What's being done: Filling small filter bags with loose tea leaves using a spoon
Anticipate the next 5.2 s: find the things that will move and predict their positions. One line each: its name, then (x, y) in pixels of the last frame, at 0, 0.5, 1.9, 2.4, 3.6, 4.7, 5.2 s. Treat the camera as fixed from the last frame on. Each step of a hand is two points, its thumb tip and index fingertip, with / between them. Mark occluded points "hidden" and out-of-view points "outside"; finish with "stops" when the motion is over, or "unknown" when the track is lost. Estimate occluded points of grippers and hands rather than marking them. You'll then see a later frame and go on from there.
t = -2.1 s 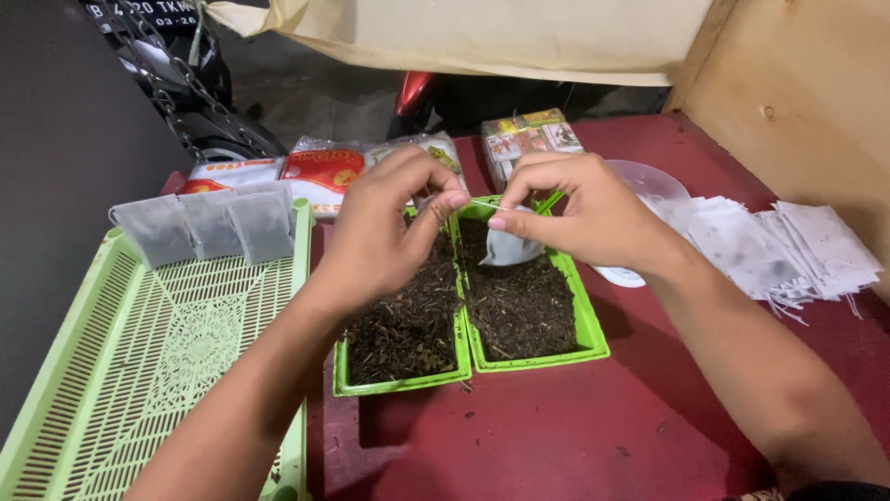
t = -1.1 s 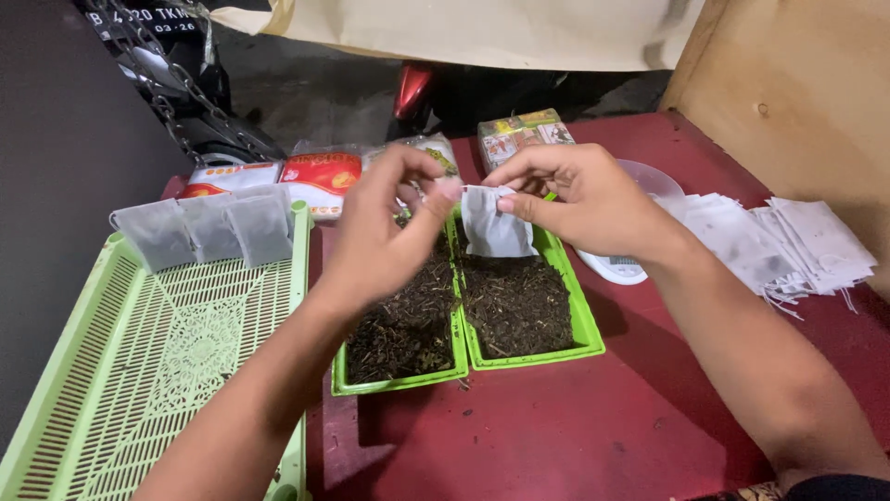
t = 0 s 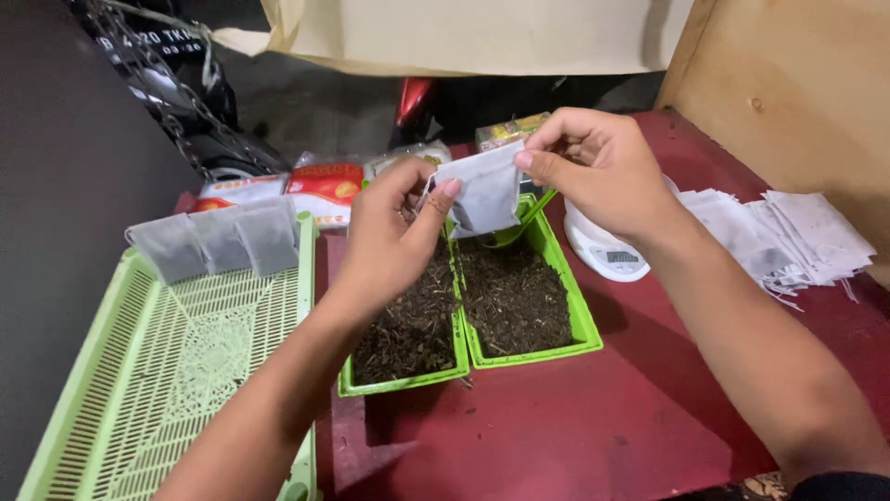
white drawstring filter bag: (483, 191) (598, 153) (626, 161) (628, 150) stops
left hand: (454, 180)/(446, 189) (571, 141)/(559, 147) (607, 147)/(593, 151) (565, 164)/(557, 165) (566, 281)/(550, 282) (541, 330)/(535, 326) (542, 325)/(540, 321)
right hand: (519, 159)/(520, 151) (633, 126)/(642, 125) (650, 145)/(649, 137) (708, 136)/(706, 130) (570, 305)/(570, 304) (560, 310)/(578, 319) (552, 316)/(556, 318)

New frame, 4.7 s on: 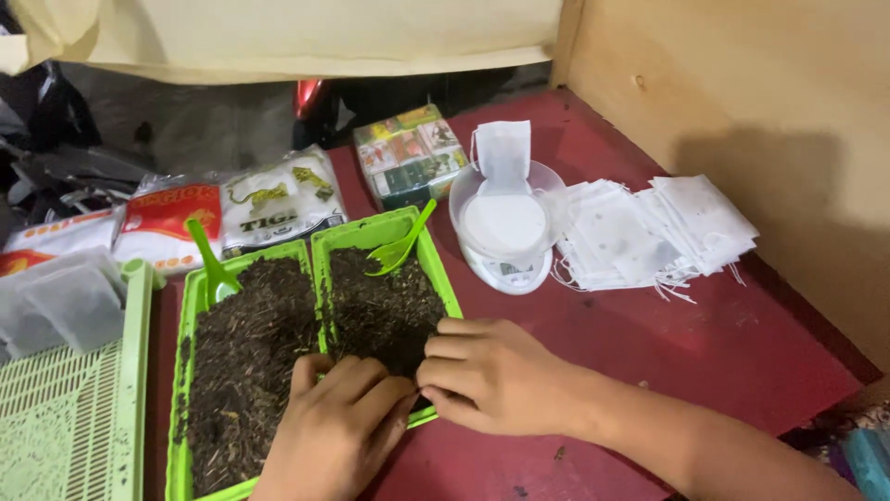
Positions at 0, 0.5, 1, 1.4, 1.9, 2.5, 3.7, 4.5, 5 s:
white drawstring filter bag: (503, 156) (503, 156) (503, 156) (503, 156) (513, 155) (514, 152) (230, 339) (202, 352) (197, 328)
left hand: (412, 398)/(407, 393) (411, 394)/(409, 388) (451, 306)/(449, 305) (496, 177)/(491, 169) (485, 126)/(487, 108) (485, 124)/(499, 116) (183, 328)/(171, 318) (144, 330)/(144, 333) (119, 324)/(131, 318)
right hand: (417, 385)/(443, 390) (415, 388)/(423, 386) (461, 311)/(478, 318) (522, 181)/(517, 175) (525, 141)/(521, 112) (535, 132)/(525, 120) (254, 292)/(237, 284) (224, 318)/(219, 298) (208, 373)/(203, 334)

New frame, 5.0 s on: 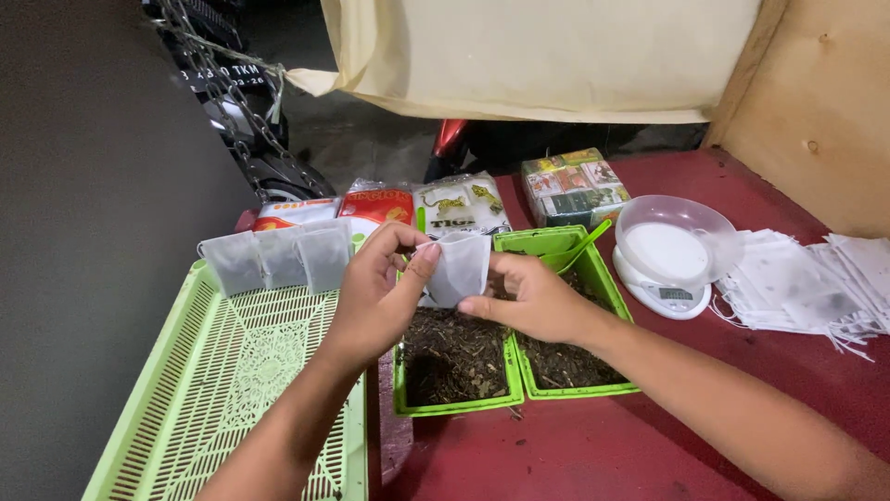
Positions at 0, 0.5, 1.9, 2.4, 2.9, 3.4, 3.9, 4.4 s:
white drawstring filter bag: (456, 270) (457, 260) (461, 260) (452, 257) (458, 250) (458, 253) (455, 266) (458, 276)
left hand: (434, 249)/(433, 249) (471, 296)/(454, 268) (472, 281)/(466, 267) (460, 268)/(458, 254) (462, 291)/(449, 289) (459, 292)/(455, 273) (426, 256)/(427, 260) (433, 254)/(433, 257)
right hand: (453, 305)/(445, 280) (467, 297)/(455, 283) (473, 275)/(462, 270) (463, 286)/(454, 270) (466, 275)/(459, 262) (466, 281)/(457, 267) (467, 286)/(460, 273) (485, 251)/(483, 251)

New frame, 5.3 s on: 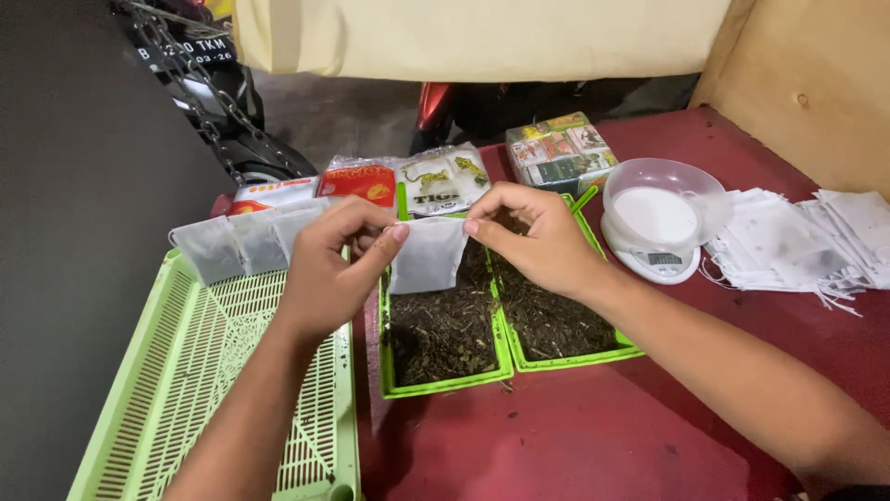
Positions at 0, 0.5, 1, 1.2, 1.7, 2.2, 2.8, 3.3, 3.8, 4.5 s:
white drawstring filter bag: (427, 256) (344, 260) (236, 275) (235, 276) (249, 259) (259, 255) (251, 256) (263, 260) stops
left hand: (404, 231)/(404, 229) (308, 237)/(310, 233) (191, 272)/(193, 274) (188, 270)/(191, 274) (209, 252)/(214, 256) (218, 236)/(221, 245) (219, 227)/(214, 231) (272, 218)/(266, 220) (423, 242)/(416, 242) (725, 253)/(715, 243)
right hand: (469, 228)/(462, 223) (388, 229)/(388, 226) (263, 247)/(268, 241) (258, 243)/(264, 242) (261, 232)/(269, 233) (270, 223)/(278, 225) (253, 215)/(266, 212) (289, 200)/(295, 201) (487, 221)/(477, 223) (802, 225)/(798, 219)

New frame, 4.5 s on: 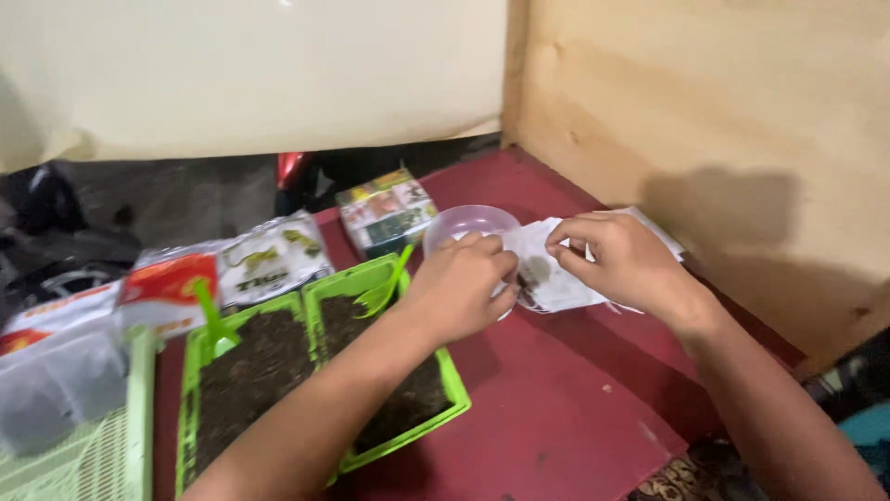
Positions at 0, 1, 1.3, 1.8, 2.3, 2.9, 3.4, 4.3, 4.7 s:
white drawstring filter bag: hidden (592, 247) (600, 236) (532, 224) (325, 250) (262, 357) (246, 360) (226, 360) (226, 363)
left hand: (512, 290)/(504, 282) (568, 270)/(578, 249) (573, 239)/(583, 201) (503, 221)/(522, 197) (285, 295)/(280, 253) (252, 377)/(238, 371) (248, 375)/(246, 378) (236, 393)/(228, 396) (243, 400)/(235, 403)
right hand: (559, 256)/(555, 250) (601, 274)/(599, 258) (600, 256)/(596, 223) (532, 244)/(540, 235) (351, 245)/(354, 232) (268, 358)/(284, 358) (260, 375)/(271, 377) (267, 357)/(254, 371) (261, 372)/(251, 375)

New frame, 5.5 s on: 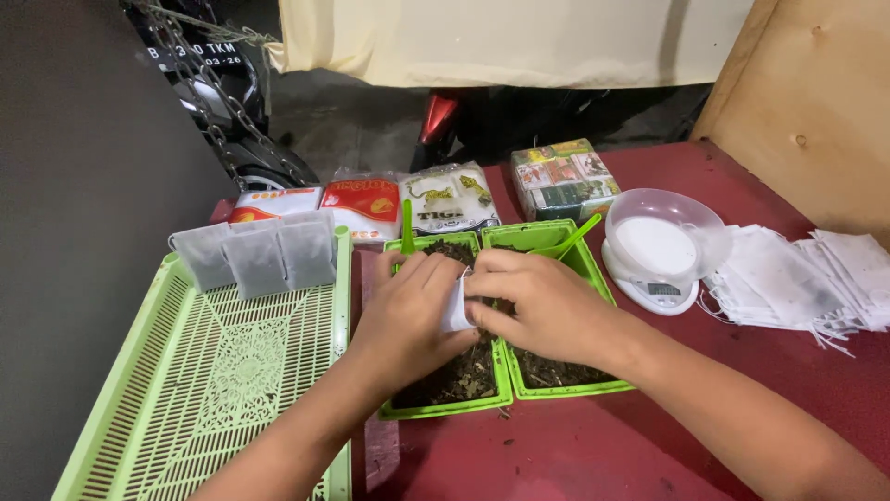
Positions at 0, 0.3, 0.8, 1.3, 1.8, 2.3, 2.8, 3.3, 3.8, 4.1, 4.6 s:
white drawstring filter bag: (456, 302) (452, 300) (446, 296) (442, 297) (445, 298) (444, 298) (444, 298) (466, 295) (525, 244) stops
green plastic spoon: (563, 246) (563, 246) (552, 250) (549, 240) (519, 236) (537, 240) (550, 246) (562, 234) (587, 193) (586, 195) (581, 168)
left hand: (479, 332)/(463, 279) (468, 325)/(456, 278) (460, 320)/(450, 275) (459, 318)/(449, 274) (461, 315)/(449, 274) (459, 317)/(451, 276) (458, 322)/(448, 279) (487, 319)/(469, 279) (546, 264)/(524, 235) (561, 264)/(534, 240) (560, 253)/(530, 234)
right hand: (469, 308)/(457, 302) (480, 289)/(467, 292) (572, 228)/(576, 207) (561, 225)/(562, 216) (539, 234)/(536, 235) (563, 232)/(551, 231) (571, 227)/(565, 227) (576, 197)/(580, 207) (618, 157)/(611, 163) (599, 169)/(596, 171) (602, 154)/(598, 156)

